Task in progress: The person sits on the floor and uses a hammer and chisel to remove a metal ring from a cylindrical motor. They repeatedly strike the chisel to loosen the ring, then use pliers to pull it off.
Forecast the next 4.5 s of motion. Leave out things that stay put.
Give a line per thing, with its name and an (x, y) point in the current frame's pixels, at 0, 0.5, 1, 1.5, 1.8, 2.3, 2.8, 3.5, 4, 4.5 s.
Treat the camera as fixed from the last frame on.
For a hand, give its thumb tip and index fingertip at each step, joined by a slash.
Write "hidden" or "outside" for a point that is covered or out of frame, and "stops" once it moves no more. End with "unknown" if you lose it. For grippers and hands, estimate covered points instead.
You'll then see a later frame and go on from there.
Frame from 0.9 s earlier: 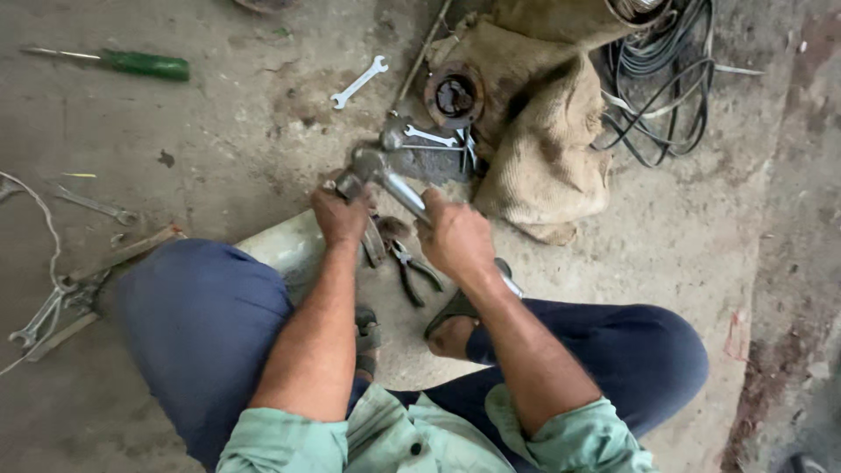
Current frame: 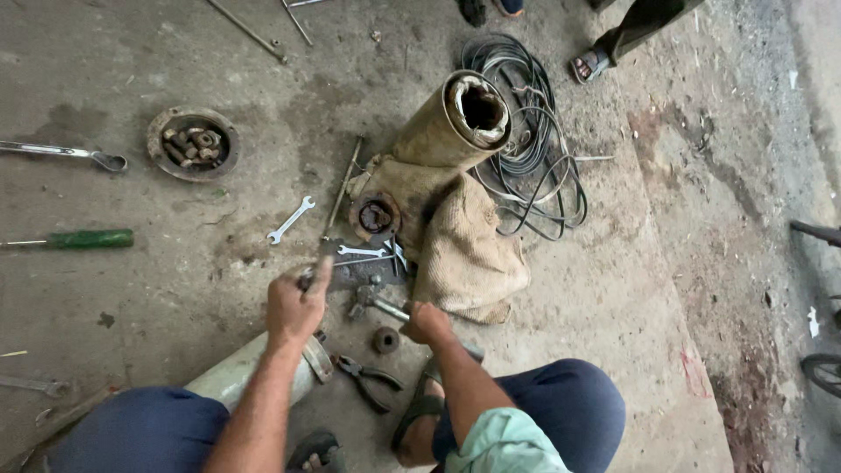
ball-peen hammer: (398, 313) (401, 309) (402, 313) (402, 313) (402, 313) (402, 313) (402, 313) (402, 313) (397, 309) (360, 325)
flat metal chisel: (307, 279) (288, 275) (264, 249) (245, 254) (243, 255) (242, 252) (254, 253) (241, 266) stops
small thick metal ring: (385, 340) (385, 340) (387, 340) (384, 343) (383, 333) (369, 220) stops
dark-handled pliers: (364, 378) (364, 378) (364, 378) (364, 378) (364, 378) (364, 378) (352, 374) (378, 331) stops
left hand: (327, 262)/(318, 293) (305, 286)/(286, 286) (289, 251)/(266, 256) (276, 268)/(223, 249) (278, 264)/(230, 244) (274, 261)/(230, 237) (268, 256)/(232, 234) (227, 229)/(206, 223) outside/(60, 446) (104, 432)/(62, 436)
right hand: (403, 330)/(406, 312) (393, 316)/(398, 306) (378, 352)/(392, 335) (374, 356)/(394, 327) (366, 342)/(390, 318) (371, 252)/(404, 224) (358, 376)/(363, 354) (406, 314)/(415, 288) (406, 323)/(414, 317) (380, 325)/(381, 307)

